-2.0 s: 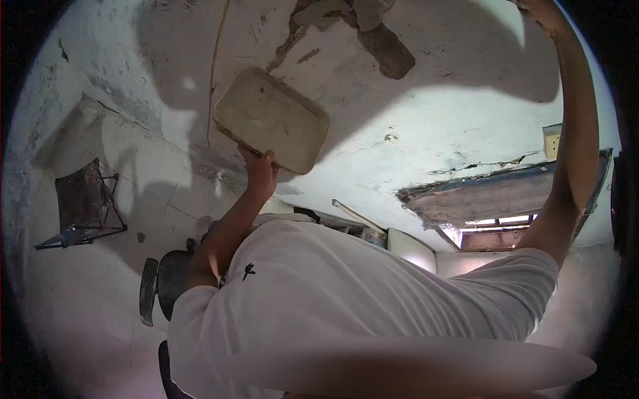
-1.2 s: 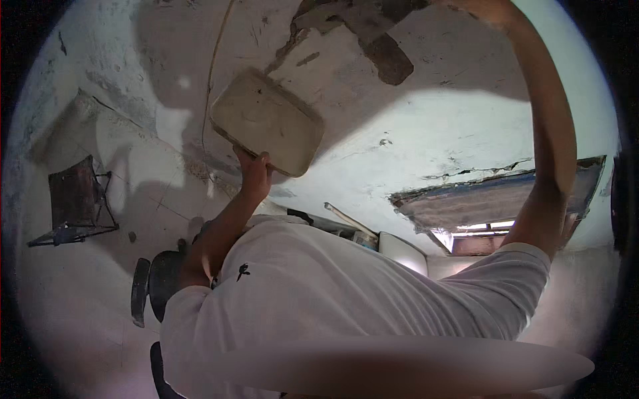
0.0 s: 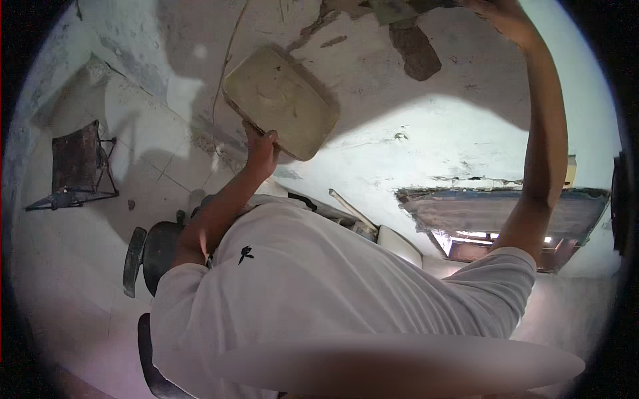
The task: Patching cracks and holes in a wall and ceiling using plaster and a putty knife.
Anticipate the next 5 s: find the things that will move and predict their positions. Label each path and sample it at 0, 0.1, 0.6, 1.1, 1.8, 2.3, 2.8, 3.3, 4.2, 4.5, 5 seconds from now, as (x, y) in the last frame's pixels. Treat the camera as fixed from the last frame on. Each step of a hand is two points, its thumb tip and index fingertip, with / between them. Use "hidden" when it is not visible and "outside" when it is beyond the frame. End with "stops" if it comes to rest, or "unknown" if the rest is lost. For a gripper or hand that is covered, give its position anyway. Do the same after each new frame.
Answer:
beige plaster tray: (280, 102) (279, 102) (274, 103) (272, 103) (272, 104) (268, 95) stops
putty knife: (427, 6) outside (297, 102) (281, 92) (308, 91) (343, 72) (407, 29) (458, 14) (453, 40) (423, 26) (405, 22)
left hand: (278, 135)/(259, 113) (274, 136)/(256, 114) (276, 135)/(258, 114) (274, 134)/(258, 116) (267, 136)/(251, 114) (266, 127)/(249, 107) stops
right hand: (470, 3)/outside (487, 11)/outside (327, 123)/(326, 111) (295, 114)/(293, 98) (327, 122)/(328, 106) (359, 106)/(362, 92) (427, 44)/(424, 38) (487, 39)/(479, 31) (471, 63)/(471, 56) (443, 51)/(446, 45) (423, 44)/(422, 36)

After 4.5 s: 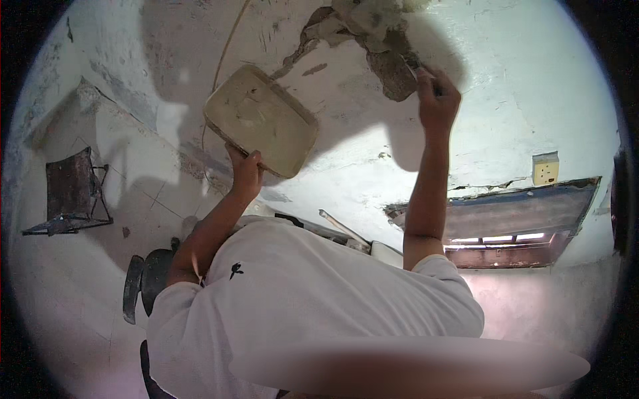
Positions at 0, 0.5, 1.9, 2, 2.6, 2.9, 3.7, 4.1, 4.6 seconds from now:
putty knife: (404, 50) (387, 48) (354, 66) (364, 72) (375, 53) (396, 32) (348, 94) (337, 78) (368, 72)
right hand: (424, 74)/(427, 66) (404, 69)/(404, 61) (372, 88)/(375, 86) (380, 93)/(384, 89) (401, 63)/(403, 56) (420, 48)/(418, 37) (350, 124)/(352, 114) (328, 105)/(345, 93) (363, 98)/(369, 88)

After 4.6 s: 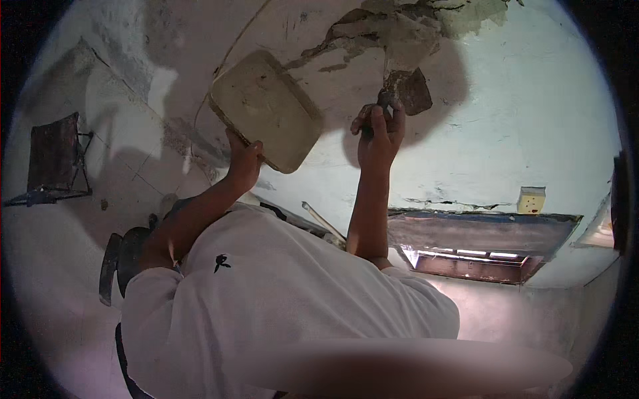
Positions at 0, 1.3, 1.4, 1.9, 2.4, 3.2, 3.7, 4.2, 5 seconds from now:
putty knife: (387, 82) (356, 72) (355, 71) (363, 90) (354, 97) (372, 81) (392, 81) (381, 95) (371, 104)
right hand: (378, 106)/(384, 97) (355, 98)/(361, 81) (353, 99)/(357, 80) (364, 121)/(365, 103) (354, 134)/(357, 115) (382, 114)/(378, 92) (394, 104)/(397, 89) (386, 124)/(386, 106) (380, 128)/(377, 112)

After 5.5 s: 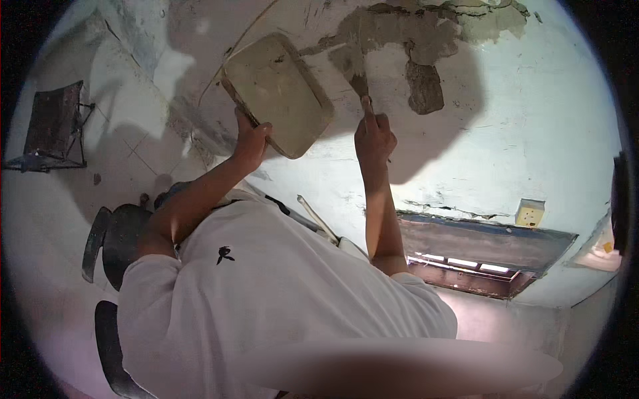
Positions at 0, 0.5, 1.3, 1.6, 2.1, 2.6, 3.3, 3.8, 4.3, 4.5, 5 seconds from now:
beige plaster tray: (278, 95) (277, 95) (275, 96) (276, 97) (275, 95) (274, 96) (265, 94) (265, 97) (242, 110) (237, 108) (238, 104)
putty knife: (361, 88) (365, 85) (370, 110) (360, 113) (361, 114) (341, 103) (324, 105) (292, 121) (298, 139) (309, 142) (343, 146)
left hand: (272, 127)/(257, 103) (271, 126)/(255, 103) (268, 128)/(254, 102) (270, 127)/(251, 100) (268, 128)/(252, 102) (266, 127)/(251, 103) (254, 124)/(240, 96) (246, 123)/(235, 96) (214, 130)/(211, 109) (210, 120)/(205, 105) (211, 125)/(210, 104)
right hand: (368, 118)/(366, 98) (369, 115)/(369, 96) (367, 143)/(376, 127) (364, 139)/(363, 127) (365, 137)/(362, 129) (344, 126)/(343, 118) (331, 128)/(329, 121) (305, 152)/(305, 136) (320, 156)/(315, 141) (331, 158)/(324, 145) (367, 163)/(361, 150)

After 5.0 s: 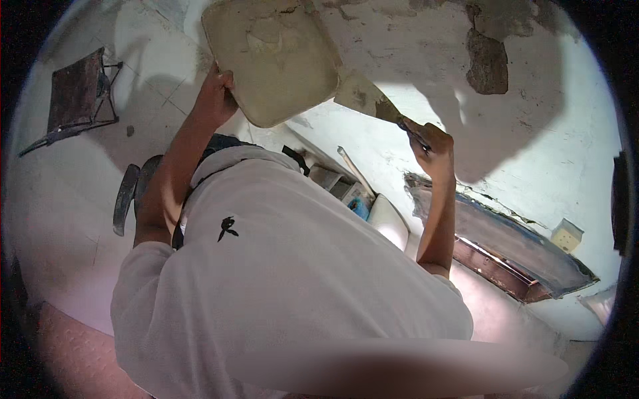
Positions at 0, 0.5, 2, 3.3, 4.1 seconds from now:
beige plaster tray: (271, 57) (290, 61) (302, 50) (303, 51) (312, 42)
putty knife: (388, 111) (373, 92) (376, 91) (404, 88) (456, 25)
left hand: (239, 81)/(239, 57) (259, 79)/(253, 53) (278, 82)/(272, 51) (276, 79)/(269, 48) (297, 73)/(283, 43)
right hand: (413, 133)/(408, 119) (395, 117)/(391, 100) (382, 123)/(382, 105) (404, 119)/(403, 99) (448, 62)/(458, 46)

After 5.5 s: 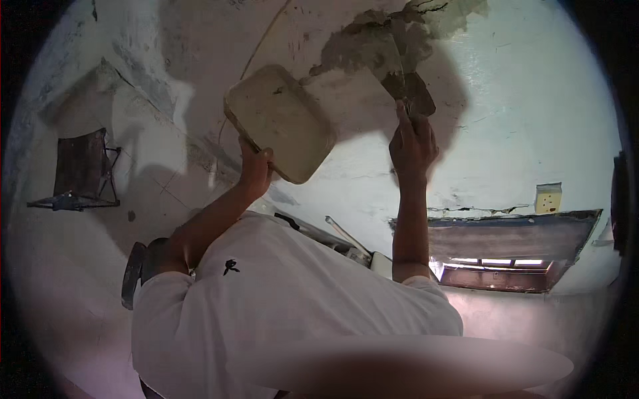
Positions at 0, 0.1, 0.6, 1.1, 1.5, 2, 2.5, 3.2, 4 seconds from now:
putty knife: (396, 89) (392, 72) (383, 98) (377, 88) (381, 99) (373, 119) (357, 96) (352, 117) (355, 69)
right hand: (404, 122)/(398, 100) (402, 109)/(395, 87) (387, 126)/(391, 110) (384, 117)/(379, 101) (383, 130)/(381, 113) (379, 145)/(374, 129) (367, 127)/(361, 107) (362, 146)/(355, 128) (365, 106)/(361, 84)

